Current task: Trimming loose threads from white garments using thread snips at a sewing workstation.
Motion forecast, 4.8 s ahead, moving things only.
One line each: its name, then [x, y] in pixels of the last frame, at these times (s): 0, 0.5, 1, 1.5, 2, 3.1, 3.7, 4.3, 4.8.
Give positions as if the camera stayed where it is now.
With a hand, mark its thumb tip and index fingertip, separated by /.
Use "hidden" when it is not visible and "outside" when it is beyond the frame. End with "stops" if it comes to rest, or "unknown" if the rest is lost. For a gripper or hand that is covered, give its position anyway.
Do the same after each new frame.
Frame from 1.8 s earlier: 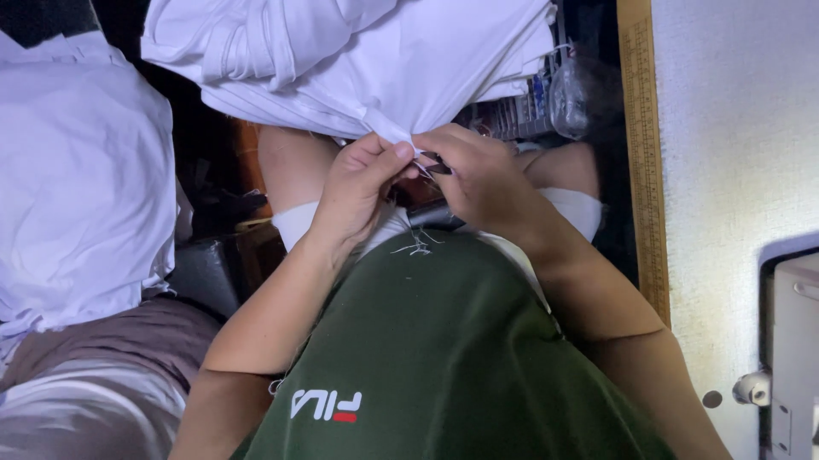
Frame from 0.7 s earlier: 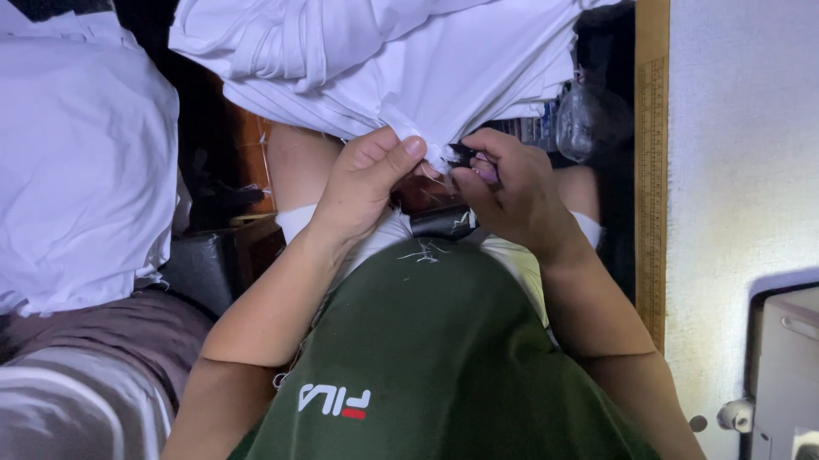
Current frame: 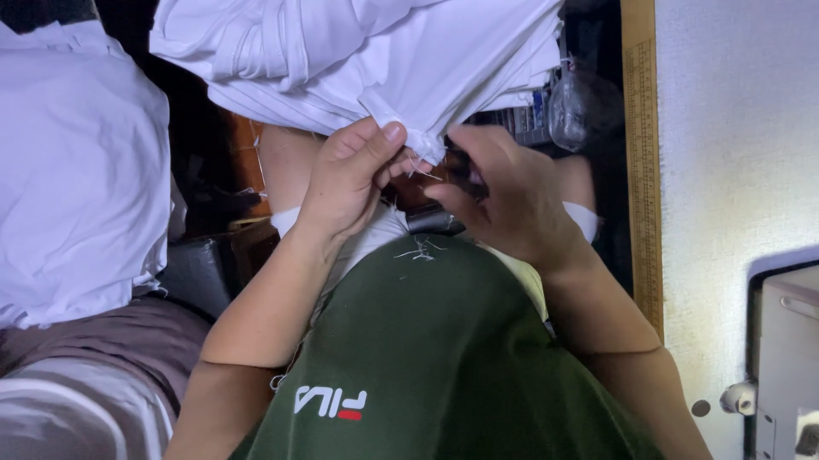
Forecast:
white garment: [425, 72] [427, 68] [427, 67] [431, 73] [437, 65] [449, 57] [450, 68] [432, 84] [432, 82]
thread snips with black blades and purple handle: [468, 176] [442, 224] [465, 169] [448, 164] [476, 155] [484, 149] [475, 195] [489, 190] [478, 193]
left hand: [405, 120]/[416, 135] [401, 127]/[414, 136] [388, 122]/[404, 129] [398, 127]/[412, 136] [429, 146]/[437, 126] [431, 142]/[443, 151] [444, 159]/[445, 180] [460, 207]/[454, 172] [450, 197]/[459, 173]
right hand: [439, 187]/[448, 137] [439, 226]/[430, 209] [445, 175]/[458, 142] [444, 176]/[444, 157] [443, 151]/[446, 130] [464, 139]/[459, 147] [468, 165]/[452, 187] [466, 174]/[471, 180] [452, 183]/[463, 185]

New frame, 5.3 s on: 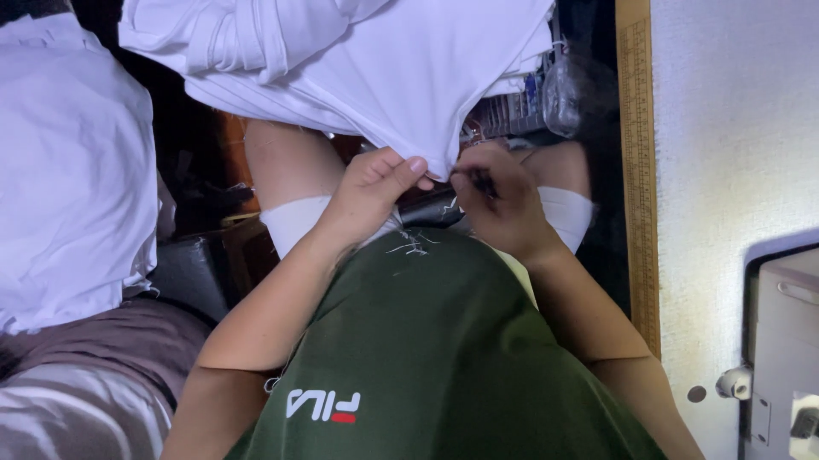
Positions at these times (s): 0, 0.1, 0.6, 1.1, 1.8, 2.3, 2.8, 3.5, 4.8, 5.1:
white garment: [416, 70] [416, 72] [410, 67] [394, 63] [410, 66] [407, 68] [407, 71] [407, 74] [403, 75] [401, 74]
thread snips with black blades and purple handle: [481, 181] [475, 174] [470, 153] [457, 158] [440, 141] [456, 154] [442, 155] [446, 160] [438, 157] [444, 156]
left hand: [420, 159]/[431, 168] [424, 159]/[434, 167] [419, 153]/[422, 164] [406, 148]/[416, 149] [403, 146]/[413, 156] [400, 138]/[404, 153] [403, 148]/[405, 161] [398, 150]/[402, 161] [400, 154]/[409, 168] [399, 152]/[409, 165]
right hand: [453, 172]/[454, 168] [449, 170]/[451, 154] [444, 139]/[437, 151] [435, 153]/[433, 154] [421, 139]/[419, 146] [446, 161]/[447, 137] [435, 159]/[435, 139] [439, 163]/[441, 150] [433, 161]/[433, 149] [437, 160]/[440, 146]

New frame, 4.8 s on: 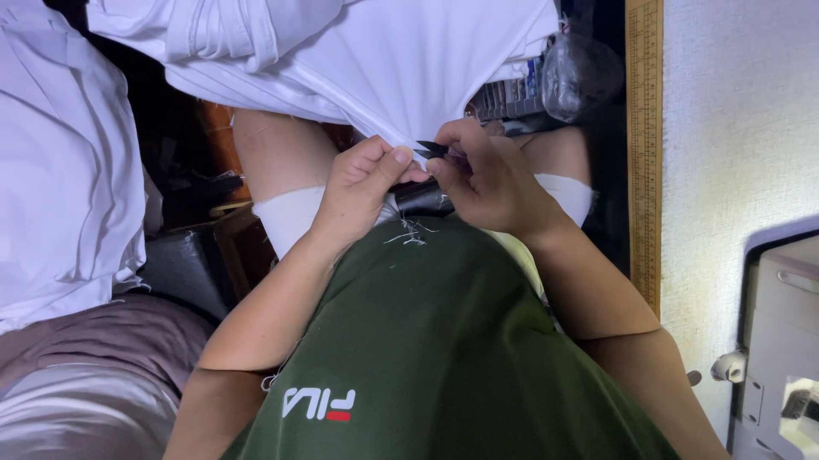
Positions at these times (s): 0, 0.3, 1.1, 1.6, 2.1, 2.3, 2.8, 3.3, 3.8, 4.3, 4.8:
white garment: [407, 64] [405, 62] [407, 63] [409, 55] [416, 44] [415, 46] [411, 52] [400, 53] stops
thread snips with black blades and purple handle: [445, 152] [452, 151] [460, 154] [458, 128] [456, 146] [453, 145] [441, 145] [431, 141] [426, 138] [416, 136] [419, 123]
left hand: [405, 149]/[414, 164] [404, 147]/[414, 161] [410, 143]/[420, 156] [409, 130]/[414, 138] [407, 127]/[409, 139] [408, 137]/[409, 146] [409, 145]/[414, 155] [403, 145]/[410, 154] [400, 150]/[408, 160] stops
right hand: [440, 157]/[441, 144] [445, 156]/[447, 141] [438, 164]/[448, 136] [433, 121]/[427, 129] [449, 151]/[443, 129] [442, 152]/[443, 129] [431, 145]/[431, 137] [426, 149]/[428, 137] [419, 142]/[420, 141] [411, 140]/[412, 141] [397, 132]/[400, 103]

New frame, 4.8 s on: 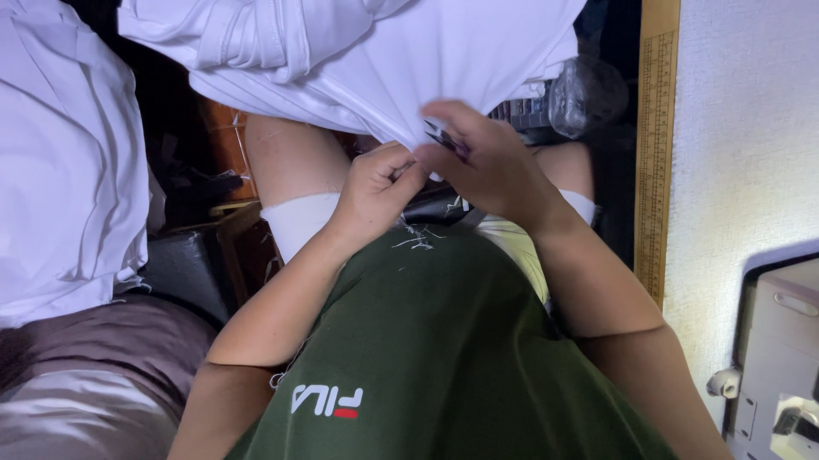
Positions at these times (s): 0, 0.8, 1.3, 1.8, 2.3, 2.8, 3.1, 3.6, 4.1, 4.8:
white garment: [429, 70] [435, 54] [436, 57] [431, 59] stops
thread snips with black blades and purple handle: [448, 139] [463, 144] [448, 141] [443, 140] [438, 140] [455, 135] [435, 129] [449, 108] [437, 133] [434, 135]
left hand: [426, 165]/[429, 172] [410, 127]/[411, 144] [414, 137]/[419, 149] [414, 139]/[419, 149] [410, 141]/[416, 148] [408, 140]/[416, 149] [411, 142]/[414, 152] [398, 124]/[402, 139] [403, 130]/[404, 145] [396, 133]/[400, 145]
right hand: [426, 147]/[429, 119] [452, 152]/[454, 129] [441, 146]/[442, 132] [434, 145]/[437, 136] [435, 144]/[430, 138] [437, 142]/[441, 110] [420, 129]/[416, 130] [443, 108]/[437, 110] [428, 141]/[427, 126] [424, 142]/[422, 129]

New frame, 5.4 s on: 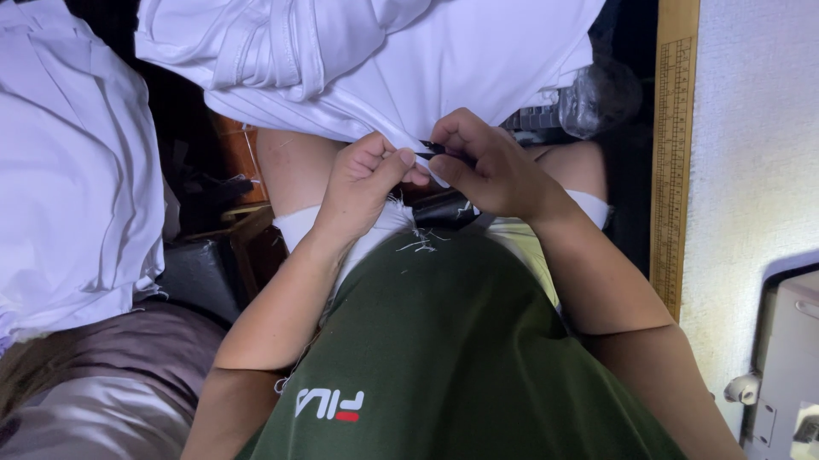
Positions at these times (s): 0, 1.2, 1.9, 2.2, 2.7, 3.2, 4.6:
white garment: [442, 74] [446, 70] [447, 65] [448, 69] [444, 72] [440, 73] [439, 52]
thread snips with black blades and purple handle: [448, 152] [450, 140] [452, 149] [449, 145] [445, 148] [445, 149] [446, 132]
left hand: [412, 151]/[417, 163] [412, 145]/[417, 155] [404, 140]/[410, 153] [408, 144]/[415, 155] [410, 149]/[418, 159] [410, 153]/[420, 161] [399, 120]/[404, 139]
right hand: [440, 162]/[436, 147] [432, 136]/[425, 144] [446, 161]/[442, 143] [442, 154]/[437, 140] [435, 155]/[436, 146] [434, 155]/[434, 148] [436, 140]/[439, 122]

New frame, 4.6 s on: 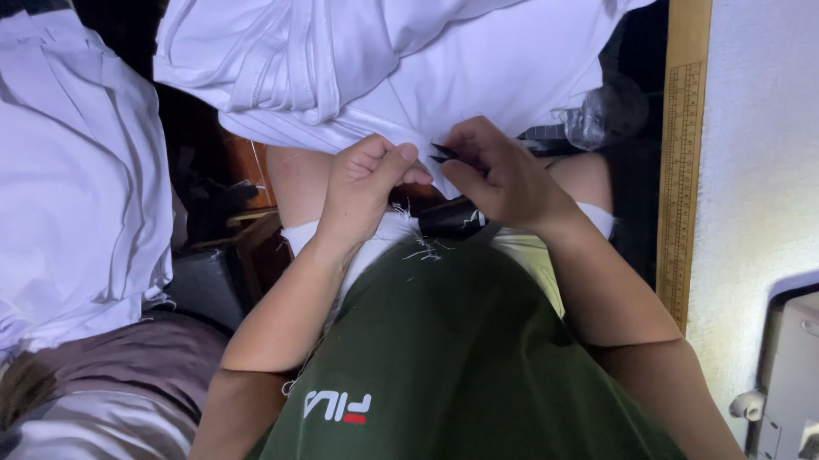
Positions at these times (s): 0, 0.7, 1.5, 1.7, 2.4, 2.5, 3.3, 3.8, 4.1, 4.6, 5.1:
thread snips with black blades and purple handle: [458, 157] [445, 157] [445, 159] [442, 156] [442, 137] [439, 144] [439, 155] [436, 155] [424, 150] [433, 155] [425, 146]
left hand: [412, 146]/[417, 163] [415, 153]/[421, 169] [416, 156]/[422, 172] [416, 155]/[422, 171] [410, 163]/[421, 172] [410, 159]/[419, 170] [418, 163]/[424, 175] stops
right hand: [448, 165]/[451, 147] [440, 167]/[437, 150] [438, 167]/[436, 149] [440, 158]/[434, 155] [430, 146]/[430, 132] [433, 150]/[430, 136] [433, 166]/[431, 156] [431, 162]/[428, 151] [418, 157]/[419, 153] [428, 163]/[429, 155] [422, 149]/[419, 153]

